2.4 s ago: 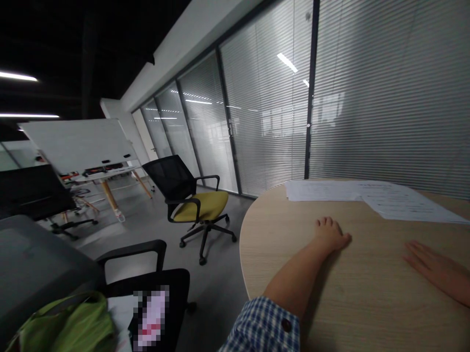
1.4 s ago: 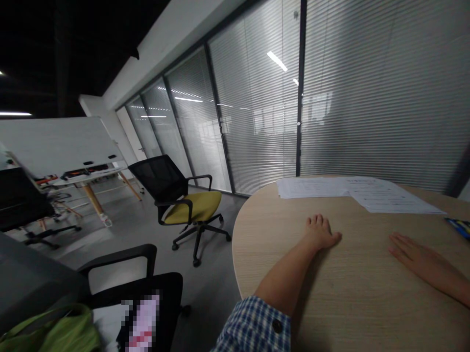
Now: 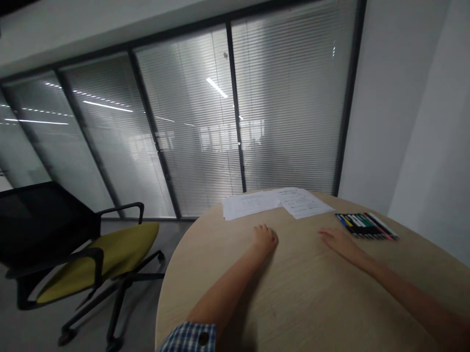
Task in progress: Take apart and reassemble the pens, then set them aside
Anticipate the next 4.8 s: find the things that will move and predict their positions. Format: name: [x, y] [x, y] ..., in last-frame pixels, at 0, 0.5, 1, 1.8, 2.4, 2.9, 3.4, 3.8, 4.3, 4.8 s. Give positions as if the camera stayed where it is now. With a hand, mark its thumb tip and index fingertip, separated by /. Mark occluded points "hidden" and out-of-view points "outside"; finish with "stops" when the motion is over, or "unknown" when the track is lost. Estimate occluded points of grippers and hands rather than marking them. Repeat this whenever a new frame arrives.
bunch of assorted pens: [365, 226] [365, 226] [341, 219] [323, 219] [301, 220] [298, 216] [294, 218] [287, 214] [258, 209] [230, 216]
left hand: [276, 238]/[269, 235] [278, 225]/[276, 223] [279, 224]/[278, 223] [279, 224]/[278, 223] [288, 216]/[298, 226] [315, 232]/[306, 219] [311, 235]/[305, 221] [300, 226]/[298, 224] [252, 216]/[255, 210] [223, 223]/[227, 220]
right hand: [324, 237]/[319, 234] [353, 217]/[371, 214] [338, 225]/[350, 214] unknown

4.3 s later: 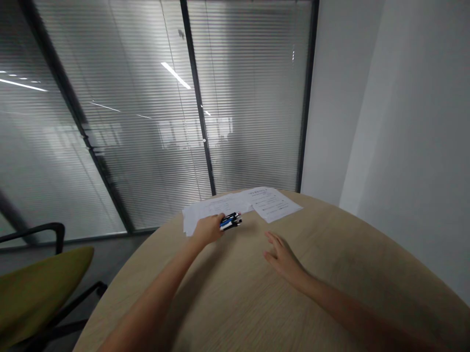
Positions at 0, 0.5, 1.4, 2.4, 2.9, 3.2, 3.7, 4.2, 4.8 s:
bunch of assorted pens: [226, 223] [192, 234] [192, 250] [192, 253] [190, 256] [190, 258] [185, 255] [189, 258] [188, 252]
left hand: [221, 230]/[224, 221] [183, 243]/[190, 237] [195, 257]/[199, 244] [202, 242]/[206, 233] [201, 249]/[201, 235] [202, 246]/[201, 234] [183, 314]/[198, 258] [197, 274]/[196, 247] [203, 257]/[204, 239]
right hand: [268, 252]/[266, 233] [268, 250]/[264, 237] [269, 251]/[264, 240] [268, 252]/[263, 241] [269, 254]/[263, 242] [268, 255]/[263, 243] stops

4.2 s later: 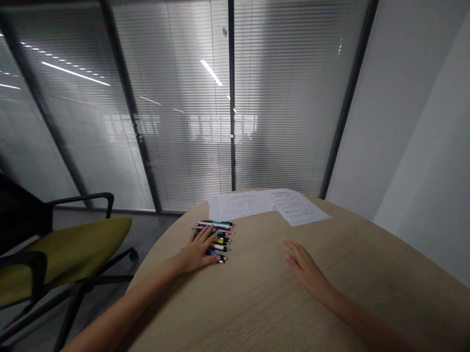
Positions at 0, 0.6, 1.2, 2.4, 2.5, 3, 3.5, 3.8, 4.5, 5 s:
green pen barrel: [217, 224] [217, 224] [222, 221] [249, 213] [263, 224] [283, 236] [288, 249] [289, 251] [295, 255] [292, 250]
black rubber pen grip: hidden hidden hidden [249, 226] [267, 238] [298, 244] [301, 250] [303, 253] [308, 256] [305, 252]
left hand: [219, 258]/[219, 233] [225, 244]/[226, 227] [221, 221]/[224, 218] [247, 198]/[248, 200] [256, 203]/[257, 206] [272, 229]/[271, 233] [277, 254]/[273, 248] [278, 254]/[275, 248] [281, 252]/[274, 263] [278, 243]/[272, 257]
right hand: [289, 256]/[283, 244] [287, 256]/[281, 243] [285, 255]/[280, 243] [287, 255]/[281, 243] [287, 254]/[281, 243] [295, 245]/[296, 242] [314, 248]/[313, 252] [311, 250]/[312, 256] [317, 252]/[314, 248] [318, 249]/[311, 250]

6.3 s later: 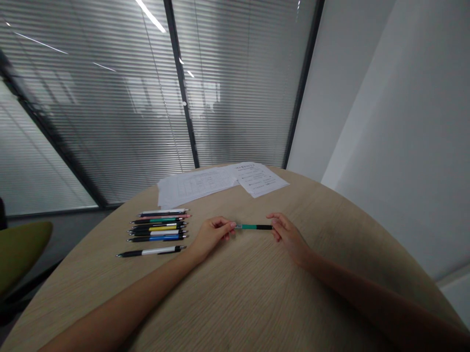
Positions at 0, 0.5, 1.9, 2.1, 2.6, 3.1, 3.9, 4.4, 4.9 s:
green pen barrel: [250, 227] [249, 226] [240, 220] [235, 217] [231, 214] [230, 214] [228, 213] [238, 224] [237, 228]
thin ink refill: hidden hidden [267, 222] [266, 218] [269, 212] [268, 214] [268, 217] [264, 217] [264, 219]
black rubber pen grip: [264, 227] [262, 226] [254, 221] [250, 217] [246, 212] [244, 214] [242, 212] [249, 229] [245, 238]
left hand: [237, 225]/[234, 230] [235, 222]/[232, 230] [225, 214]/[223, 225] [222, 211]/[220, 221] [218, 209]/[216, 218] [218, 209]/[216, 219] [214, 209]/[214, 219] [226, 214]/[226, 219] [233, 214]/[231, 217]
right hand: [272, 220]/[267, 219] [272, 221]/[268, 220] [274, 221]/[271, 220] [278, 218]/[275, 217] [287, 213]/[284, 212] [288, 213]/[284, 214] [285, 216]/[281, 218] [282, 221]/[276, 219] [271, 231]/[265, 230]

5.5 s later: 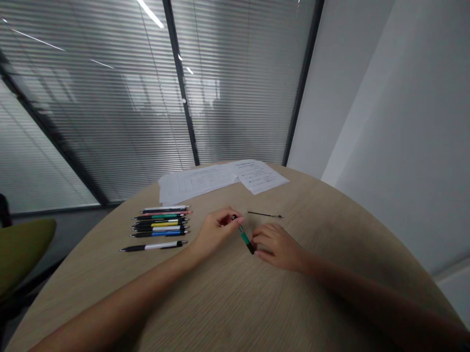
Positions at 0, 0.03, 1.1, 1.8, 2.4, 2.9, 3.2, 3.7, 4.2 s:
green pen barrel: [244, 236] [244, 236] [231, 228] [231, 260] [234, 258] [232, 255] [230, 252] [231, 248] [239, 256]
black rubber pen grip: [251, 248] [250, 247] [243, 239] [239, 277] [241, 274] [240, 275] [242, 269] [262, 251] [246, 220]
small white plastic pen insert: hidden hidden [262, 256] [258, 250] [237, 228] stops
left hand: [243, 220]/[242, 223] [242, 219]/[242, 222] [219, 207]/[221, 213] [225, 234]/[223, 242] [224, 231]/[220, 237] [222, 229]/[216, 237] [220, 227]/[210, 236] [215, 223]/[208, 232] [225, 233]/[217, 239]
right hand: [256, 254]/[253, 248] [256, 255]/[253, 249] [264, 243]/[256, 246] [259, 251]/[263, 255] [240, 231]/[236, 229] [239, 269]/[246, 270] [246, 278]/[251, 280] [264, 258]/[262, 257] [247, 224]/[246, 222]

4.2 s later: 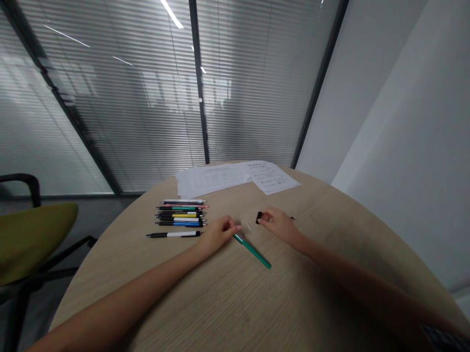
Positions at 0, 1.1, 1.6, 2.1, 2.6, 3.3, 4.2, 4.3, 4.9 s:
thin ink refill: hidden [277, 213] [273, 213] [270, 212] [266, 212] hidden [267, 212] stops
left hand: [240, 228]/[232, 233] [242, 233]/[238, 236] [251, 204]/[253, 206] [251, 209]/[252, 211] [250, 208]/[251, 210] [285, 216]/[282, 222] [264, 206]/[266, 207] [267, 206]/[269, 209] [254, 199]/[257, 199]
right hand: [260, 221]/[259, 219] [293, 217]/[288, 215] [289, 216]/[287, 218] [289, 216]/[286, 218] [292, 215]/[289, 217] [287, 218]/[284, 217] [290, 217]/[288, 215] [290, 216]/[288, 215] [292, 221]/[288, 210]

